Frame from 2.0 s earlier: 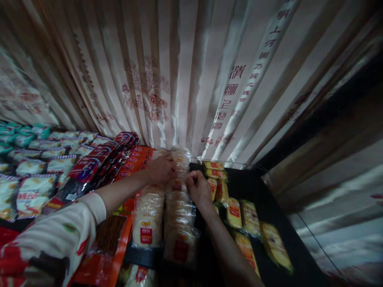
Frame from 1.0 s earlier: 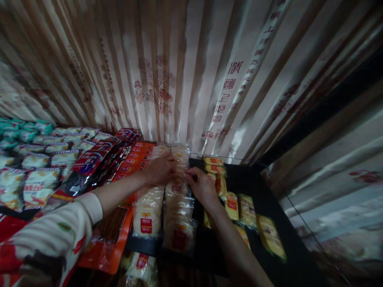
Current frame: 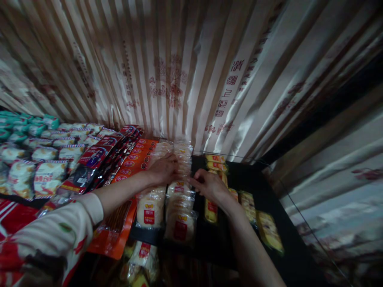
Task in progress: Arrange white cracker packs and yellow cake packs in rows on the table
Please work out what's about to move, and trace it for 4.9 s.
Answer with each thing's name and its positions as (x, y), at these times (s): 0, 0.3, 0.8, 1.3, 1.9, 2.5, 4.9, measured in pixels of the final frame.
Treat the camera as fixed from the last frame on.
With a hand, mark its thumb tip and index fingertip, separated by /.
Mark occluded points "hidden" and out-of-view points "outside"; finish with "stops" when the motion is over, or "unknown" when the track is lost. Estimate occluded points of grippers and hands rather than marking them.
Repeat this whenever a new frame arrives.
row of white cracker packs: (180, 193) (180, 193) (180, 195) (178, 196) (180, 196) (179, 184) (180, 181)
left hand: (180, 177)/(175, 175) (179, 178)/(176, 176) (179, 186)/(179, 176) (178, 184)/(179, 175) (177, 193)/(179, 179) (179, 217)/(182, 217) (194, 238)/(194, 216)
right hand: (188, 179)/(192, 184) (188, 190)/(191, 196) (188, 183)/(192, 188) (187, 195)/(190, 200) (187, 212)/(198, 220) (186, 206)/(194, 216) (197, 150)/(186, 150)

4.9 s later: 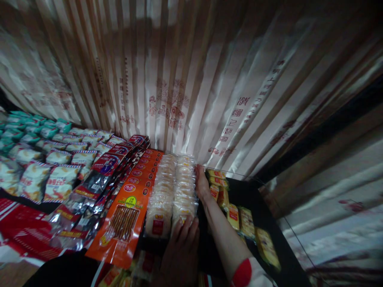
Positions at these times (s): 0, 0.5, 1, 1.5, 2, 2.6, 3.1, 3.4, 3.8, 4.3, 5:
yellow cake pack: (216, 174) (216, 174) (216, 174) (216, 174) (214, 174) (211, 172) (199, 169) (196, 166) (197, 166) (198, 164) (204, 166)

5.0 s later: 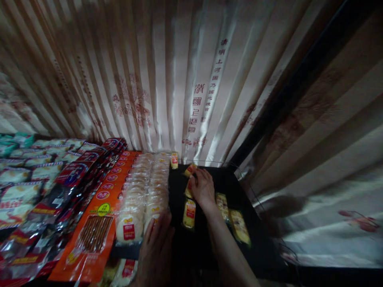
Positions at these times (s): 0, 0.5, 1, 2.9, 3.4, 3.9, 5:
yellow cake pack: (190, 171) (195, 168) (193, 166) (177, 163) stops
left hand: (171, 245)/(175, 231) (189, 179)/(193, 179) (192, 169)/(189, 170) (181, 169)/(176, 162) unknown
right hand: (194, 176)/(193, 170) (193, 176)/(192, 169) (192, 184)/(192, 169) (180, 177)/(180, 162) unknown

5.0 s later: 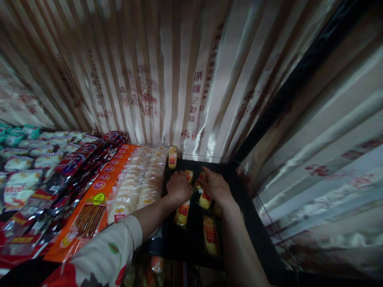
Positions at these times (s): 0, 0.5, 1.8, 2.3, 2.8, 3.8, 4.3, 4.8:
yellow cake pack: (187, 176) (182, 167) (173, 165) (171, 164) (171, 164) (167, 161) stops
yellow cake pack: (182, 212) (182, 212) (182, 212) (182, 212) (182, 212) (176, 168) (180, 170) (173, 171)
left hand: (187, 184)/(183, 177) (183, 175)/(177, 168) (180, 177)/(181, 171) (177, 174)/(176, 169) (178, 176)/(180, 172) (177, 175)/(172, 159) (183, 197)/(178, 175) (175, 197)/(171, 177)
right hand: (200, 179)/(202, 169) (183, 170)/(185, 164) (177, 175)/(172, 166) (182, 170)/(178, 162) (198, 158)/(196, 156) (179, 171)/(175, 171) (182, 168)/(179, 167) (176, 170)/(174, 171)

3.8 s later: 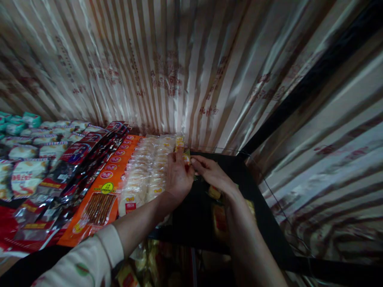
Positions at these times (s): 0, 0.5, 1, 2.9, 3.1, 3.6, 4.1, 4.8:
yellow cake pack: (186, 158) (189, 160) (181, 161) (179, 158) stops
left hand: (189, 165)/(183, 149) (194, 186)/(188, 165) (186, 187)/(180, 167) (190, 182)/(181, 164) (190, 181)/(180, 163) (190, 185)/(182, 166) (190, 181)/(185, 165) (189, 181)/(182, 166)
right hand: (191, 161)/(185, 160) (193, 158)/(188, 157) (185, 161)/(182, 161) (186, 141)/(182, 145) (185, 141)/(181, 150) (189, 143)/(187, 144) (187, 152)/(185, 143) (184, 147)/(177, 136)

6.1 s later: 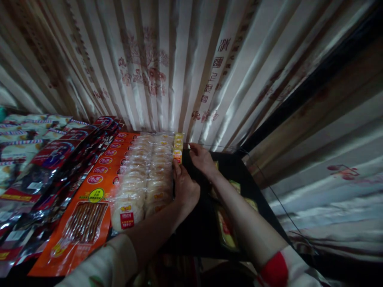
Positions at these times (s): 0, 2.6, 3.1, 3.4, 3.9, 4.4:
yellow cake pack: (220, 184) (220, 184) (218, 189) (213, 193) (206, 192) (189, 179)
left hand: (191, 183)/(184, 164) (188, 176)/(184, 165) (200, 191)/(195, 178) (206, 202)/(199, 186) unknown
right hand: (193, 152)/(188, 145) (185, 169)/(185, 166) (217, 181)/(217, 176) (211, 180)/(208, 173) (205, 181)/(206, 176) (191, 179)/(194, 173)

